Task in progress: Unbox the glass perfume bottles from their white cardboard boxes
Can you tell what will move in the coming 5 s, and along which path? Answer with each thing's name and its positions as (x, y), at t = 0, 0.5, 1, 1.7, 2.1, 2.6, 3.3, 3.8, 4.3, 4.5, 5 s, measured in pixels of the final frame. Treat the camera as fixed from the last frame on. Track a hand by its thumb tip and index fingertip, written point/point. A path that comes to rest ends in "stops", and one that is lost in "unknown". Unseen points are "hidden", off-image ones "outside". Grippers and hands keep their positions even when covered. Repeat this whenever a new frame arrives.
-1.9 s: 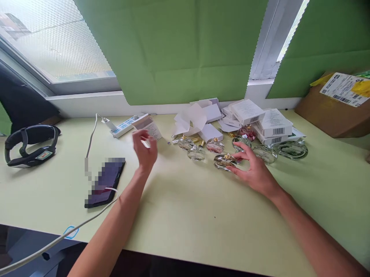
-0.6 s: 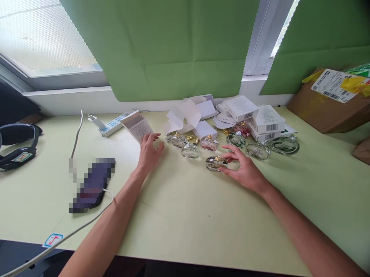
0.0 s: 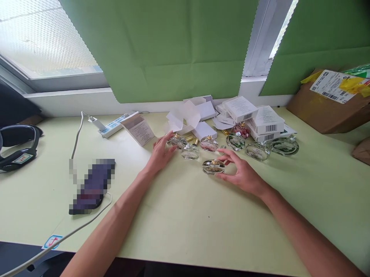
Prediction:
left hand: (175, 146)/(173, 132) (170, 145)/(165, 132) (175, 151)/(173, 140) (195, 167)/(201, 157) (207, 176)/(212, 158) (206, 173)/(211, 160) (207, 176)/(213, 163) (207, 176)/(213, 163) (203, 172)/(206, 158) (147, 141)/(136, 134) (150, 138)/(133, 130)
right hand: (217, 175)/(217, 151) (236, 157)/(230, 152) (229, 158)/(223, 158) (229, 155)/(226, 153) (231, 158)/(229, 150) (229, 160)/(228, 154) (227, 164)/(223, 158) (226, 165)/(225, 159) (227, 162)/(224, 155) (233, 156)/(231, 149) (234, 154)/(232, 149)

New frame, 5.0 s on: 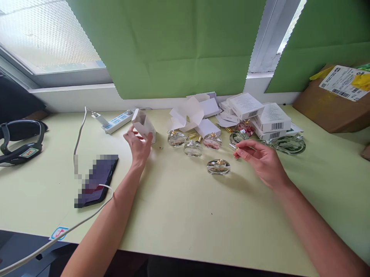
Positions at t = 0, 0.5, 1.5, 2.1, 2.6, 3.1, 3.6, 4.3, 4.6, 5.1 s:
oval glass perfume bottle with gold neck: (219, 167) (219, 167) (219, 167) (219, 167) (229, 156) stops
clear glass perfume bottle with silver neck: (193, 149) (193, 149) (193, 149) (193, 149) (193, 149) (193, 149) (193, 149) (193, 153) (194, 155) (199, 161)
small gold spray nozzle: (236, 150) (236, 150) (236, 153) (241, 149) (241, 162) (244, 167) stops
small silver spray nozzle: (161, 147) (161, 147) (161, 147) (161, 147) (161, 147) (161, 148) (162, 148) (173, 149) (176, 149) (198, 154)
left hand: (153, 134)/(136, 126) (141, 128)/(138, 111) (123, 109)/(108, 91) (213, 176)/(212, 164) (225, 160)/(220, 157) (170, 148)/(165, 139) (164, 151)/(166, 144) (174, 154)/(174, 148) (175, 150)/(180, 145) (197, 160)/(201, 155)
right hand: (239, 152)/(237, 147) (238, 153)/(236, 148) (236, 155)/(238, 149) (242, 151)/(241, 148) (240, 164)/(237, 159) (245, 167)/(248, 163) (249, 149)/(253, 152) unknown

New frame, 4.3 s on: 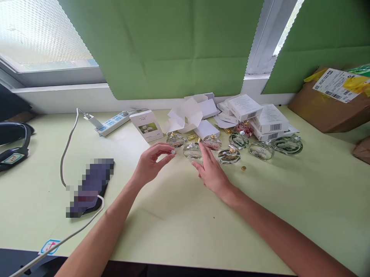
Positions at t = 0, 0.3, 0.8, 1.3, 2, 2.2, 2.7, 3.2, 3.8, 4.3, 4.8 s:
clear glass perfume bottle with silver neck: (195, 156) (195, 158) (202, 166) (202, 167) stops
small silver spray nozzle: (173, 152) (177, 153) (200, 158) (202, 160) (204, 162) (204, 161) (205, 161) (206, 163) (206, 163) (206, 163) (203, 160)
left hand: (174, 157)/(174, 151) (176, 153)/(181, 148) (198, 163)/(203, 158) (199, 164)/(204, 161) (200, 167)/(207, 163) (200, 166)/(206, 162) (200, 166)/(206, 161) (201, 172)/(206, 161) (202, 171)/(208, 162) (201, 172)/(208, 162) (194, 164)/(196, 148)

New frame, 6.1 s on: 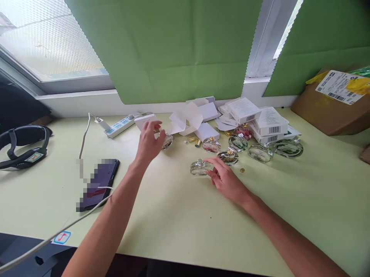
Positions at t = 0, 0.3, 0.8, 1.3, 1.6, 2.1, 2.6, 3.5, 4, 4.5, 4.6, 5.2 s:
clear glass perfume bottle with silver neck: (200, 168) (200, 168) (200, 168) (199, 169) (200, 169) (199, 169) (199, 169) (198, 179) stops
oval glass perfume bottle with gold neck: (166, 142) (164, 141) (180, 136) stops
silver cylindrical bottle cap: hidden hidden hidden (169, 138) (198, 146) (198, 155) (200, 158) hidden hidden hidden hidden hidden
left hand: (162, 132)/(161, 125) (165, 144)/(156, 133) (179, 140)/(174, 133) (169, 141)/(168, 138) (195, 144)/(196, 143) (199, 155)/(201, 155) (205, 160)/(204, 162) (228, 156)/(219, 166) (228, 155)/(217, 167) (227, 154)/(215, 164) stops
right hand: (208, 170)/(201, 163) (208, 170)/(201, 163) (208, 171)/(201, 164) (208, 170)/(201, 163) (208, 170)/(202, 164) (208, 170)/(202, 164) (208, 170)/(202, 163) (206, 176)/(205, 179) (205, 174)/(205, 179) unknown

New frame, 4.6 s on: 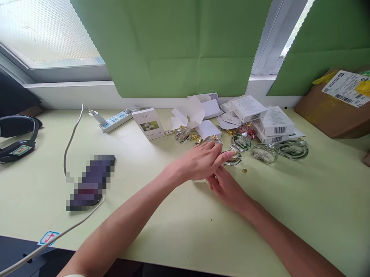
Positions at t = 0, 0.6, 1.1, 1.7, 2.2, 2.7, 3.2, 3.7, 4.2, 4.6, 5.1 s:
clear glass perfume bottle with silver neck: (200, 180) (199, 179) (197, 176) (198, 176) (197, 173) (200, 173) (206, 172) (235, 149) (208, 151) (203, 144) (204, 147)
white perfume box with flower picture: (149, 124) (149, 124) (149, 124) (149, 124) (149, 124) (153, 127) (169, 152) (195, 161) (204, 170) (201, 166) (202, 166)
silver cylindrical bottle cap: hidden hidden hidden hidden (196, 165) (204, 158) (215, 155) (263, 135) (229, 139) (204, 126) (198, 136)
left hand: (233, 153)/(217, 163) (233, 152)/(217, 164) (226, 140)/(220, 156) (225, 140)/(218, 154) (150, 110)/(141, 101) (161, 123)/(150, 114) (170, 150)/(173, 141) (188, 163)/(193, 166) (193, 158)/(197, 162) (190, 152)/(193, 157) (188, 159)/(192, 159)
right hand: (208, 174)/(206, 179) (208, 175)/(203, 177) (207, 176)/(198, 168) (207, 176)/(198, 168) (202, 178)/(198, 168) (205, 172)/(202, 166) (217, 172)/(210, 160) (245, 153)/(240, 143) (222, 152)/(214, 142) (212, 142)/(206, 130) (212, 149)/(206, 138)

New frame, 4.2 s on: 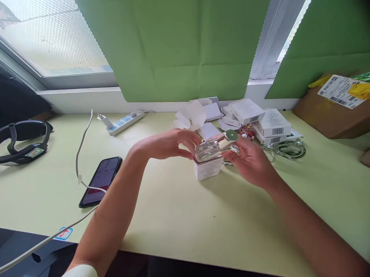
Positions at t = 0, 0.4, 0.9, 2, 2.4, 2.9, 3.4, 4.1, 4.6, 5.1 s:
clear glass perfume bottle with silver neck: (210, 150) (206, 143) (206, 147) (206, 149) (206, 147) (205, 152) (205, 155) stops
silver cylindrical bottle cap: (229, 138) (206, 128) (201, 136) (195, 143) (197, 141) (206, 146) (206, 153) stops
left hand: (197, 156)/(200, 161) (194, 151)/(196, 156) (192, 158)/(196, 158) (199, 156)/(197, 152) (199, 153)/(201, 148) (202, 157)/(196, 160) (201, 159)/(201, 161) (194, 156)/(202, 150) (197, 154)/(206, 145) (199, 157)/(201, 153)
right hand: (223, 150)/(215, 141) (214, 141)/(208, 131) (214, 148)/(209, 138) (211, 153)/(206, 143) (210, 152)/(205, 142) (207, 155)/(211, 155) (204, 158)/(206, 159) (219, 145)/(217, 142) (213, 153)/(218, 154) (212, 149)/(214, 153)

